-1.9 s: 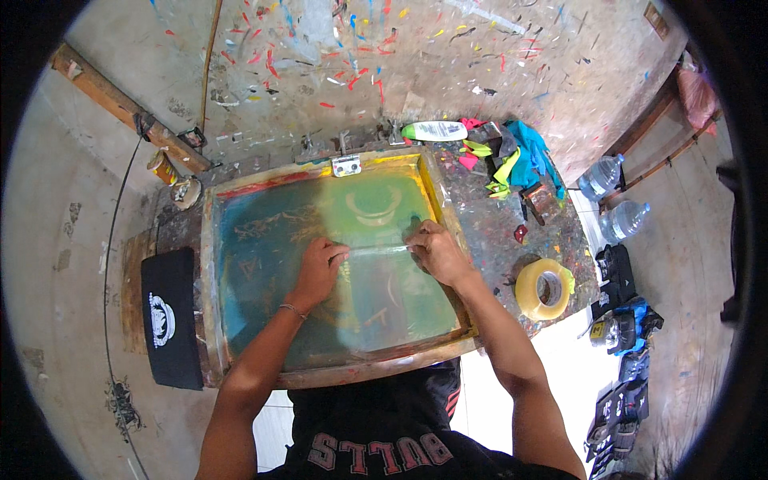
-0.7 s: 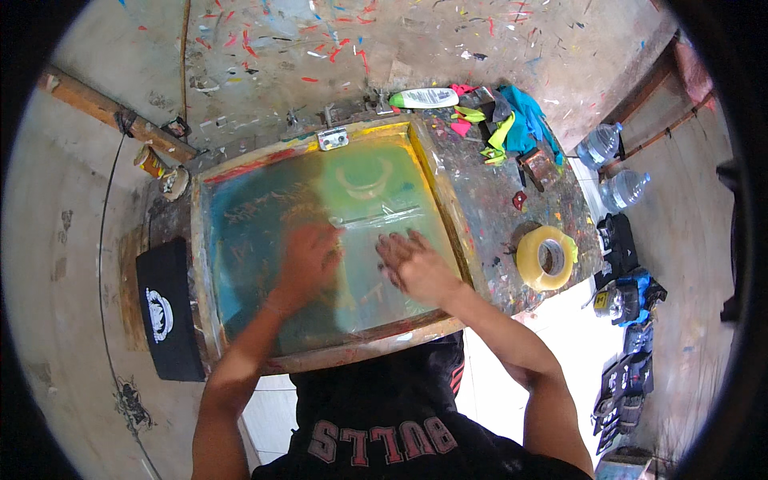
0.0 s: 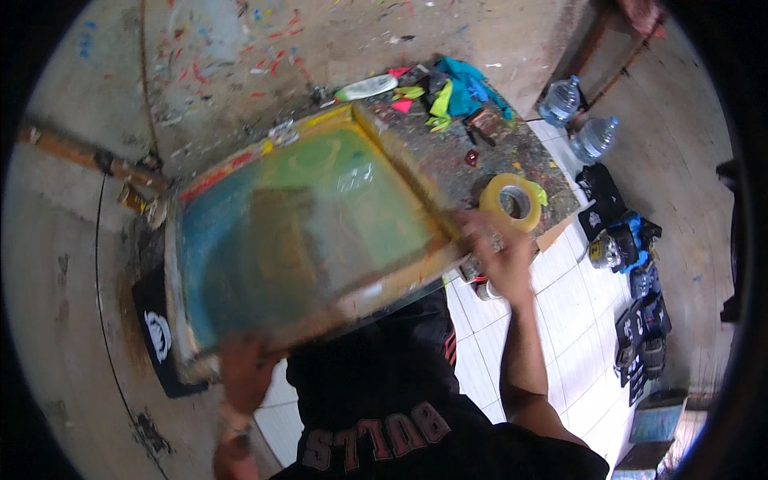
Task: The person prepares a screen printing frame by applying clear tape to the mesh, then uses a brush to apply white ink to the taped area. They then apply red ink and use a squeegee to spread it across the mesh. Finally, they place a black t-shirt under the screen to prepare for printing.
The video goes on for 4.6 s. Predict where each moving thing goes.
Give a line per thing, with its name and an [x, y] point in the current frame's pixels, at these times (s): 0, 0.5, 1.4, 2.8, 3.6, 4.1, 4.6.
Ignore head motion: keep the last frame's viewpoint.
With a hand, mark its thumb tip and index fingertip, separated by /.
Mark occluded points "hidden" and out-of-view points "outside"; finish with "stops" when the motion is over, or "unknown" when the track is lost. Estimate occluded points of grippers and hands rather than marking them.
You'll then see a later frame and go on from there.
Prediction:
wooden screen printing frame: [310, 238] [316, 171] [274, 104] [211, 107] [213, 139] [269, 120] [255, 175]
roll of clear yellowish tape: [511, 203] [508, 203] [528, 157] stops
translucent spray bottle: hidden hidden hidden [512, 284] [523, 298] [572, 259] [406, 272]
left hand: [281, 354]/[266, 331] [162, 287]/[145, 249] [129, 204]/[91, 156] [87, 209]/[64, 183] [85, 250]/[58, 224] [134, 230]/[99, 202] [193, 257]/[141, 214]
right hand: [472, 236]/[467, 224] [494, 229]/[504, 203] [513, 176]/[520, 160] [501, 286]/[524, 291] [523, 298]/[539, 304] [588, 258]/[610, 252] [373, 281]/[381, 238]

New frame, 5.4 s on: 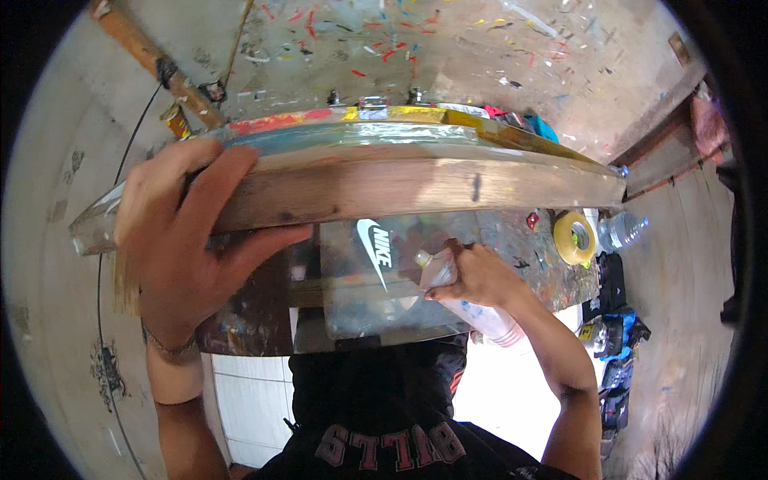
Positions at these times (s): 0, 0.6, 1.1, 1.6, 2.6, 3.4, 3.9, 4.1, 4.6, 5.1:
wooden screen printing frame: [366, 168] [360, 110] [331, 102] [312, 119] [428, 170] [449, 144] [384, 131] [357, 138] [348, 139] [349, 142]
translucent spray bottle: [470, 300] [484, 378] [488, 358] [486, 355] hidden [531, 339] hidden hidden hidden hidden
neon yellow rag: [523, 159] [523, 159] [523, 159] [523, 159] hidden hidden [397, 229] [396, 231] [357, 235] [368, 256]
left hand: [282, 231]/[240, 147] [165, 245]/[161, 176] [163, 257]/[139, 197] [174, 242]/[139, 190] [237, 231]/[181, 158] [235, 183]/[186, 104] [263, 198]/[247, 86] [277, 210]/[244, 95] [278, 219]/[248, 92] [278, 223]/[243, 100]
right hand: [431, 298]/[451, 261] [502, 382]/[526, 361] [492, 358]/[510, 364] [489, 352]/[507, 360] [504, 174]/[512, 170] [561, 158]/[556, 153] [406, 229]/[399, 215] [403, 243]/[400, 227] [365, 244]/[356, 239] [380, 264]/[363, 254]

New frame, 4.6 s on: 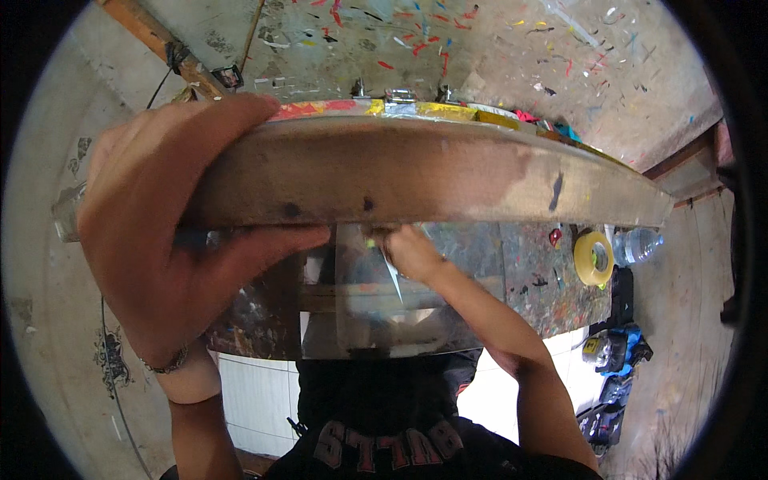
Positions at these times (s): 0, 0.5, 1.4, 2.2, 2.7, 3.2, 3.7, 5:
wooden screen printing frame: [384, 166] [384, 169] [379, 169] [395, 182] [404, 178] [395, 179] [406, 174] [405, 186]
neon yellow rag: [374, 238] [385, 262] [376, 250] hidden hidden [403, 274] [399, 269] [422, 249]
left hand: [294, 252]/[257, 98] [294, 256]/[250, 110] [302, 263]/[253, 111] [305, 271]/[246, 121] [275, 249]/[243, 104] [235, 239]/[211, 116] [262, 241]/[248, 99] [253, 250]/[223, 123]
right hand: [383, 247]/[373, 241] [396, 270]/[380, 258] [393, 237]/[384, 222] [414, 257]/[409, 242] [415, 251]/[410, 244] [410, 285]/[396, 281] [411, 286]/[398, 281] [421, 271]/[412, 256]

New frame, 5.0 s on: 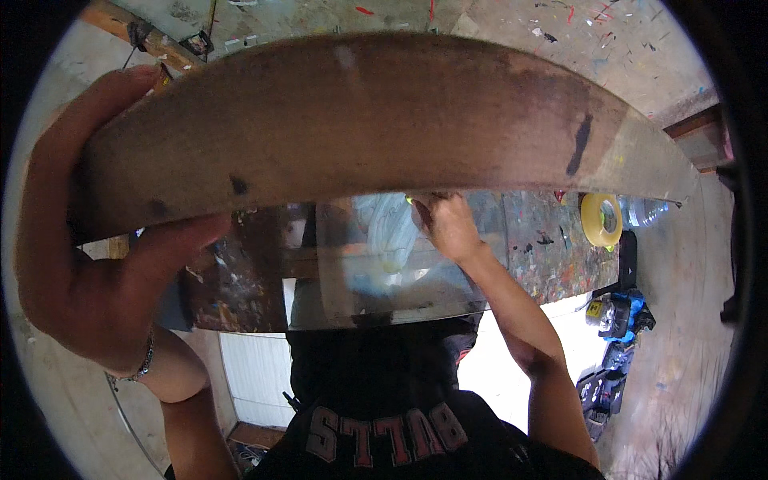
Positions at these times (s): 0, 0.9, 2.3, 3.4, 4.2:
wooden screen printing frame: [366, 118] [467, 114] [373, 109] [396, 94] [372, 106]
neon yellow rag: [414, 204] hidden [558, 118] stops
small teal rag: hidden hidden [569, 117] [493, 209] [411, 218]
left hand: [185, 219]/[127, 79] [153, 176]/[113, 83] [117, 196]/[83, 127] [234, 214]/[153, 99] [253, 227]/[156, 113]
right hand: [413, 228]/[403, 212] [369, 198]/[368, 195] [574, 112]/[577, 110] [381, 193]/[378, 176] [419, 219]/[405, 208]

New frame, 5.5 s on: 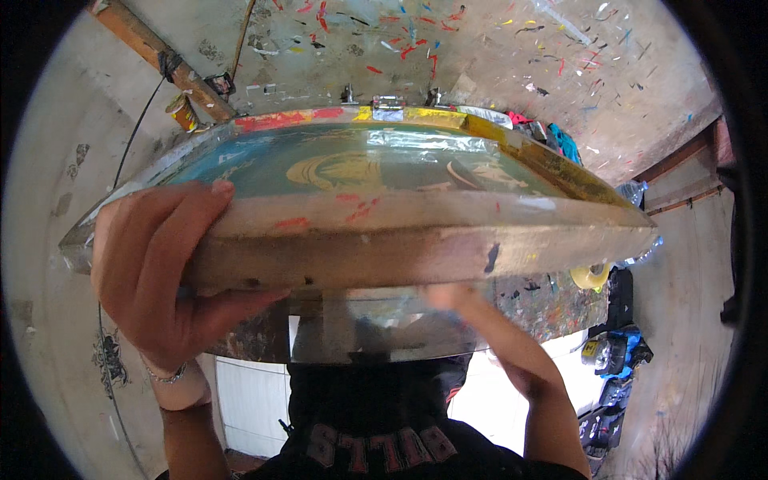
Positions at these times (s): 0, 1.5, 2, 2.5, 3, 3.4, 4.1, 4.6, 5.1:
wooden screen printing frame: [374, 194] [426, 175] [396, 166] [401, 177] [387, 169] [390, 164] [398, 170] [407, 186] [406, 191]
neon yellow rag: [548, 170] [548, 170] [548, 170] [548, 170] [540, 160] [567, 143] stops
small teal rag: hidden [387, 299] [396, 222] [507, 176] [549, 170] stops
large teal cloth: [564, 143] [564, 143] [564, 143] [564, 143] [566, 151] [570, 164] [575, 173] stops
small grey block: hidden hidden hidden hidden [517, 140] [517, 140] [535, 145] [548, 141] [548, 141]
left hand: [285, 289]/[218, 192] [187, 217]/[155, 154] [202, 246]/[161, 195] [211, 252]/[181, 213] [213, 270]/[161, 221] [206, 268]/[151, 210] [213, 279]/[153, 213] [226, 300]/[161, 225] [231, 308]/[170, 233]
right hand: [405, 290]/[392, 269] [388, 305]/[375, 283] [373, 256]/[370, 232] [492, 184]/[493, 164] [549, 165]/[555, 150] [546, 162]/[560, 150] [519, 134]/[555, 138] [585, 201]/[583, 191] [550, 217]/[581, 184]

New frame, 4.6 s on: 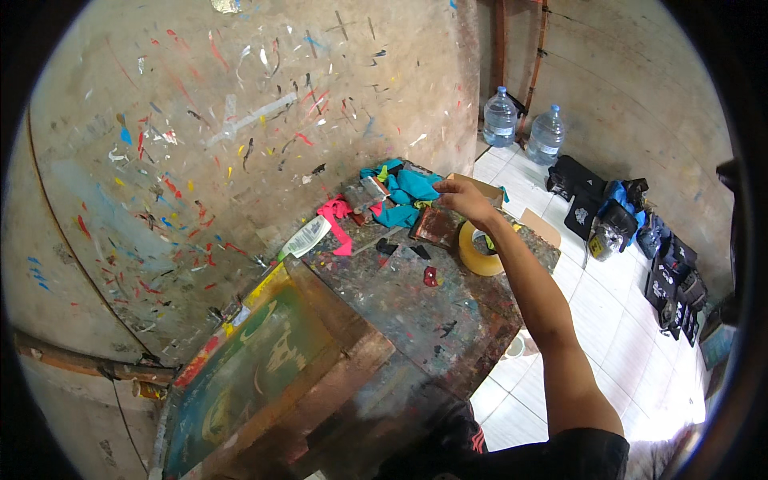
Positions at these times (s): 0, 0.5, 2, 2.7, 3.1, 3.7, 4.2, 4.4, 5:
wooden screen printing frame: [270, 372] [271, 377] [269, 366] [267, 363] [271, 373] [283, 370] [277, 386] [274, 390] [278, 392]
roll of clear yellowish tape: [484, 247] [484, 247] [484, 245] [418, 192] [361, 185] stops
left hand: outside outside outside outside/[169, 476] outside/[172, 479] outside/[147, 474] outside/[170, 475] outside/[175, 476] outside/[181, 479]
right hand: [438, 201]/[433, 191] [430, 241]/[428, 186] [465, 238]/[473, 208] [420, 220]/[406, 181] [362, 210]/[350, 181] [452, 274]/[449, 252] [437, 267]/[435, 261] [441, 261]/[440, 258] [465, 288]/[459, 276]

